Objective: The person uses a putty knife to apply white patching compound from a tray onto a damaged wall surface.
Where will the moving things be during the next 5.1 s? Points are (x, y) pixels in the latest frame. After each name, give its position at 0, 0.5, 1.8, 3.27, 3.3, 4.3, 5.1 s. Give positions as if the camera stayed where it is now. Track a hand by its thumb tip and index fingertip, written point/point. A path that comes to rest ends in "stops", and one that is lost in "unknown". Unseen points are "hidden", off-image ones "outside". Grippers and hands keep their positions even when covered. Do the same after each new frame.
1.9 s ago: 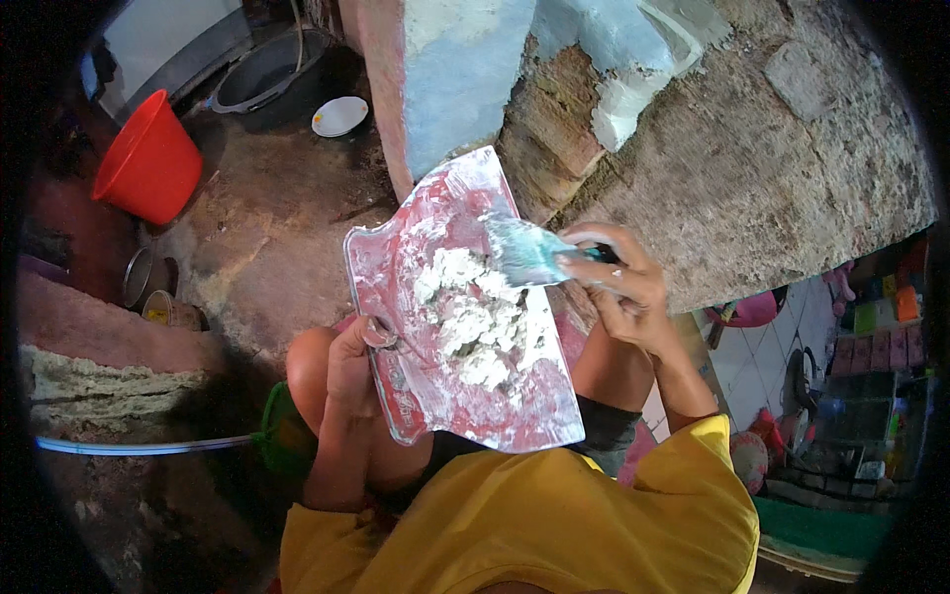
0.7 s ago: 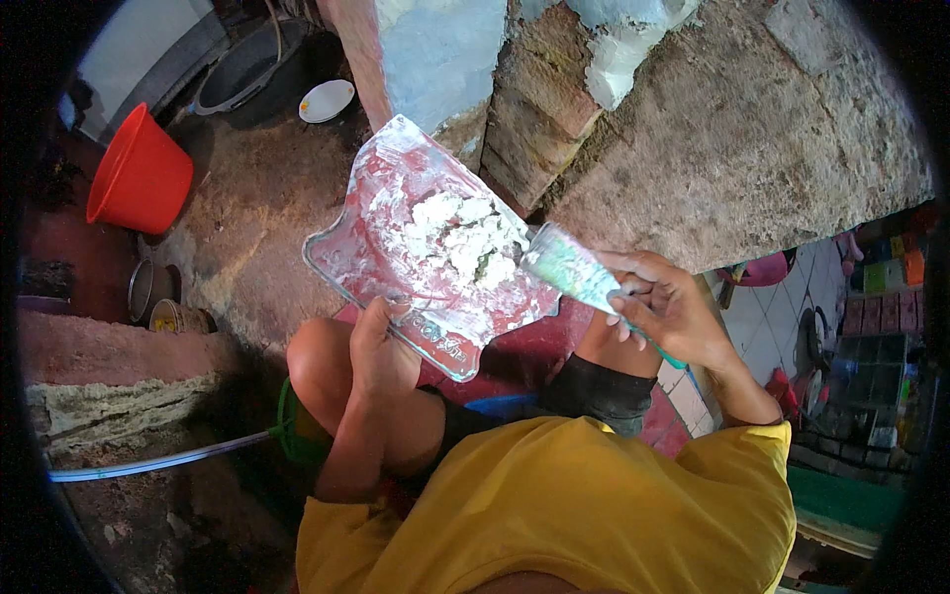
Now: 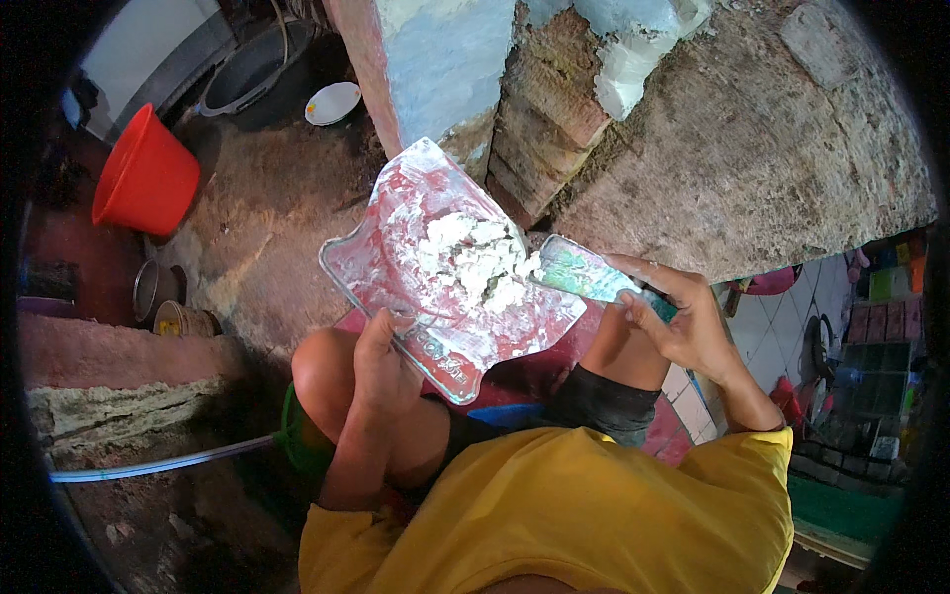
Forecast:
pink dustpan tray with white compound: (448, 272) (459, 281) (439, 279) (429, 285) (430, 285) (424, 282) (455, 299)
putty knife with teal handle: (609, 282) (613, 287) (689, 163) (645, 109) (646, 108) (625, 118) (612, 296)
left hand: (402, 314)/(420, 278) (423, 319)/(426, 274) (381, 324)/(397, 294) (382, 331)/(394, 295) (383, 331)/(395, 295) (380, 327)/(395, 292) (382, 337)/(408, 296)
right hand: (629, 297)/(613, 259) (640, 320)/(596, 280) (698, 174)/(684, 195) (654, 106)/(633, 120) (655, 107)/(634, 120) (627, 129)/(620, 151) (619, 302)/(612, 284)

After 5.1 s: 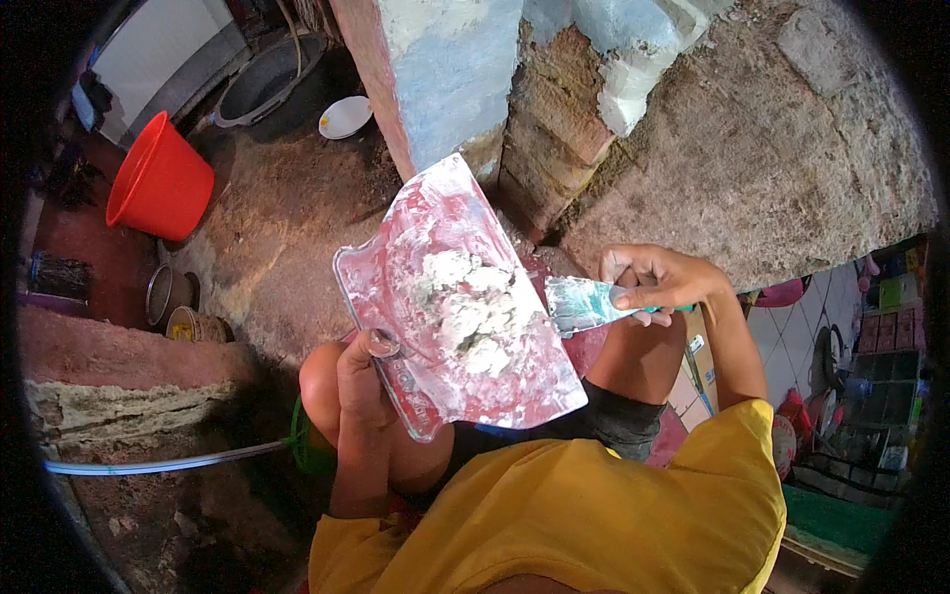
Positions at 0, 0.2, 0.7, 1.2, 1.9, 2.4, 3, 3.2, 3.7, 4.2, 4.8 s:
pink dustpan tray with white compound: (454, 303) (440, 298) (435, 290) (444, 288) stops
putty knife with teal handle: (609, 301) (617, 233) (670, 109) (653, 111) (660, 116) (674, 106) (678, 103) stops
left hand: (382, 338)/(409, 299) (379, 335)/(399, 295) (377, 337)/(389, 302) (387, 328)/(405, 320) (389, 321)/(411, 323) (386, 324)/(413, 331) (382, 325)/(412, 334) (380, 326)/(412, 335) (383, 329)/(409, 328) (386, 333)/(405, 319) (386, 336)/(399, 308)
right hand: (615, 308)/(609, 291) (628, 255)/(624, 222) (670, 139)/(679, 94) (646, 139)/(664, 97) (657, 142)/(669, 106) (673, 138)/(683, 97) (685, 139)/(688, 95) (687, 136)/(689, 91) (688, 134)/(690, 88) (689, 132)/(691, 87) (690, 141)/(693, 95)

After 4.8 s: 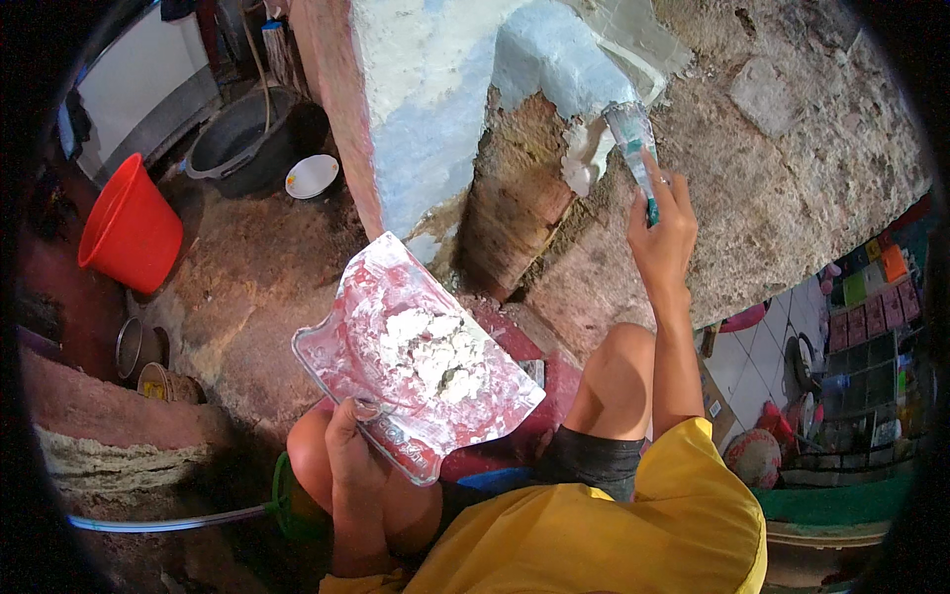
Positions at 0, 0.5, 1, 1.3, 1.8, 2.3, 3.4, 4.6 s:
pink dustpan tray with white compound: (413, 358) (411, 359) (412, 358) (413, 358) (433, 377) (420, 356) (446, 350) (448, 357)
putty knife with teal handle: (638, 162) (634, 164) (633, 161) (660, 175) (525, 349) (589, 336) (595, 326) (610, 339)
left hand: (363, 410)/(373, 381) (363, 414)/(366, 374) (366, 420)/(366, 375) (368, 408)/(374, 369) (354, 407)/(381, 368) (363, 406)/(387, 362) (396, 388)/(412, 349) (387, 379)/(398, 355)
right hand: (644, 195)/(647, 151) (640, 196)/(643, 153) (640, 193)/(643, 151) (656, 204)/(667, 164) (550, 369)/(522, 338) (605, 354)/(589, 326) (602, 341)/(598, 299) (634, 347)/(613, 315)

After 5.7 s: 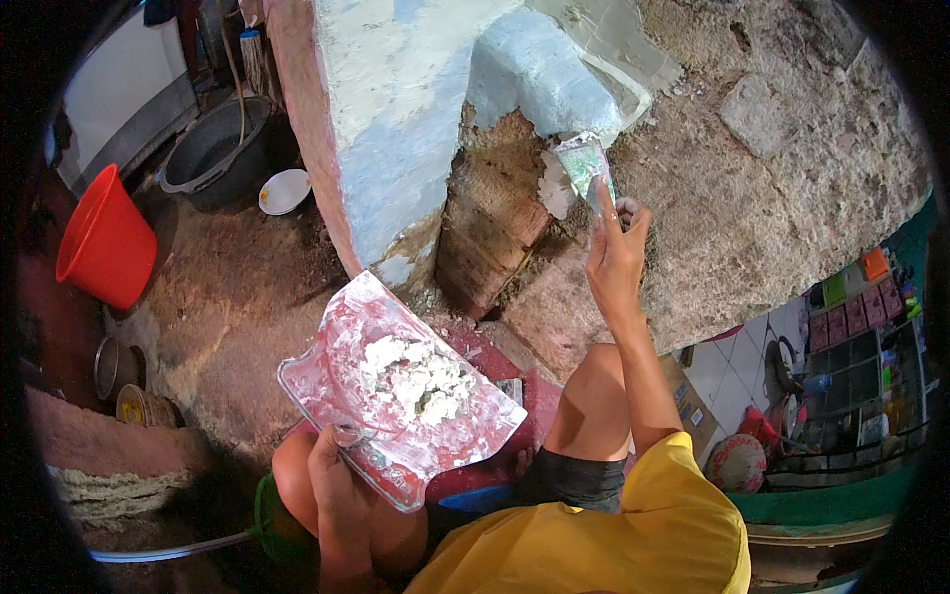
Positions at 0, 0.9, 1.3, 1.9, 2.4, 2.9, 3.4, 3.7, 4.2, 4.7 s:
putty knife with teal handle: (597, 190) (595, 186) (600, 190) (527, 339) (561, 383) (565, 368) (631, 198) (624, 196) (617, 196) (609, 194)
left hand: (349, 426)/(359, 417) (349, 438)/(355, 402) (349, 435)/(357, 400) (342, 424)/(350, 392) (329, 418)/(355, 394) (327, 423)/(348, 400) (329, 428)/(350, 401) (328, 431)/(344, 403) (336, 434)/(351, 419) (342, 431)/(361, 419)
right hand: (603, 225)/(603, 184) (599, 214)/(605, 176) (600, 216)/(607, 182) (546, 358)/(532, 319) (587, 396)/(566, 371) (567, 362)/(547, 349) (623, 206)/(647, 157) (614, 198)/(639, 152) (608, 201)/(634, 158) (599, 202)/(628, 162)

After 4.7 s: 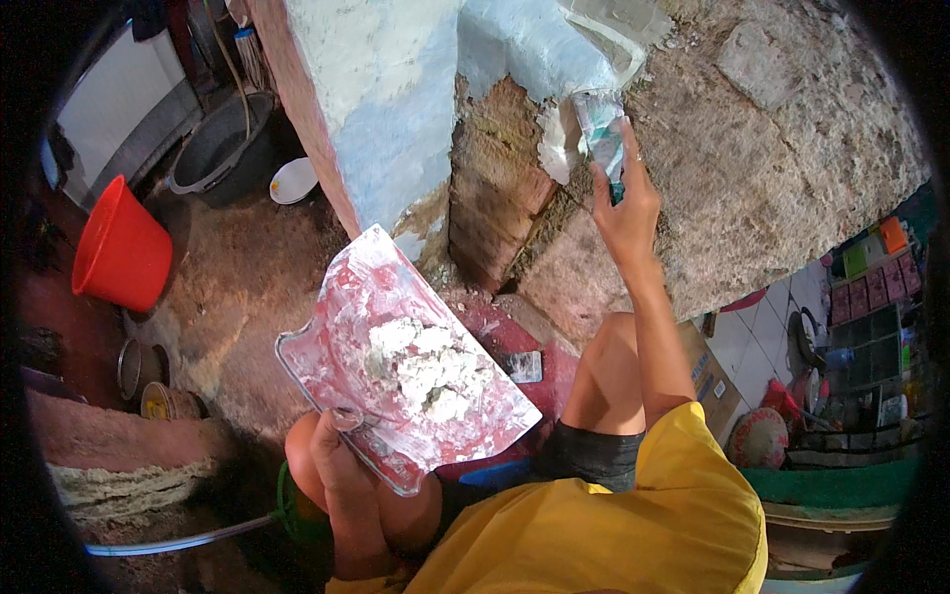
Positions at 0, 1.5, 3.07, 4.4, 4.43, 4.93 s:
left hand: (342, 412)/(362, 400) (338, 416)/(368, 398) (336, 415)/(362, 407) (337, 414)/(361, 413) (337, 414)/(361, 413) (338, 417)/(365, 421)
right hand: (601, 167)/(627, 123) (603, 165)/(627, 114) (606, 164)/(637, 117) (596, 164)/(617, 121) (596, 163)/(617, 121) (595, 160)/(611, 112)

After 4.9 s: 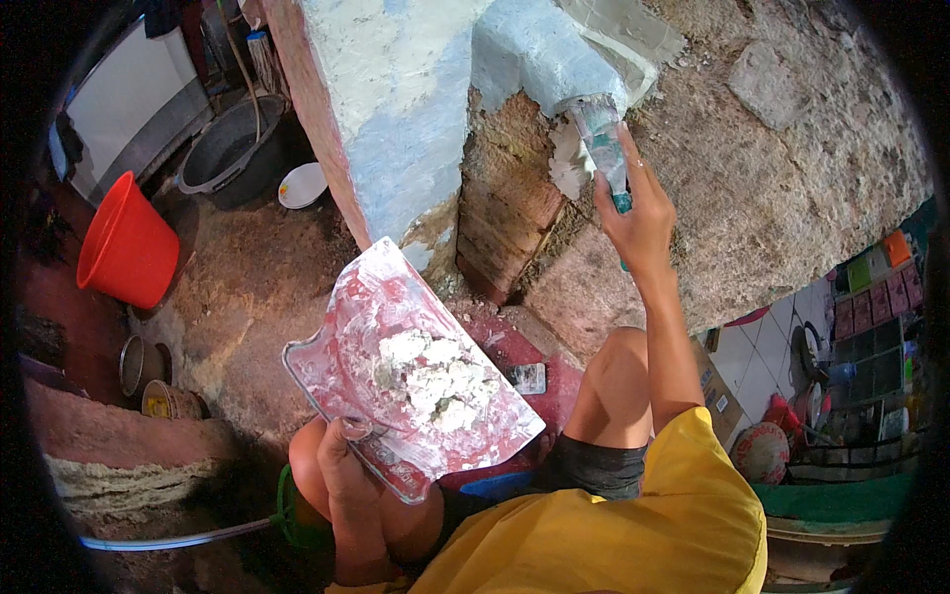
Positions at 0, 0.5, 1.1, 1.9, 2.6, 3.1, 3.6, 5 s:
putty knife with teal handle: (610, 163) (619, 163) (617, 160) (638, 172) (625, 173) (618, 178) (578, 182) (609, 173)
left hand: (348, 425)/(374, 429) (346, 425)/(367, 429) (346, 422)/(374, 426) (352, 416)/(376, 420) (350, 422)/(370, 423) (351, 423)/(373, 420) (344, 418)/(362, 417) (337, 420)/(356, 414)
right hand: (607, 177)/(624, 130) (614, 178)/(634, 130) (614, 177)/(630, 129) (626, 183)/(658, 140) (612, 184)/(648, 145) (606, 188)/(640, 150) (571, 192)/(600, 148) (599, 181)/(631, 137)

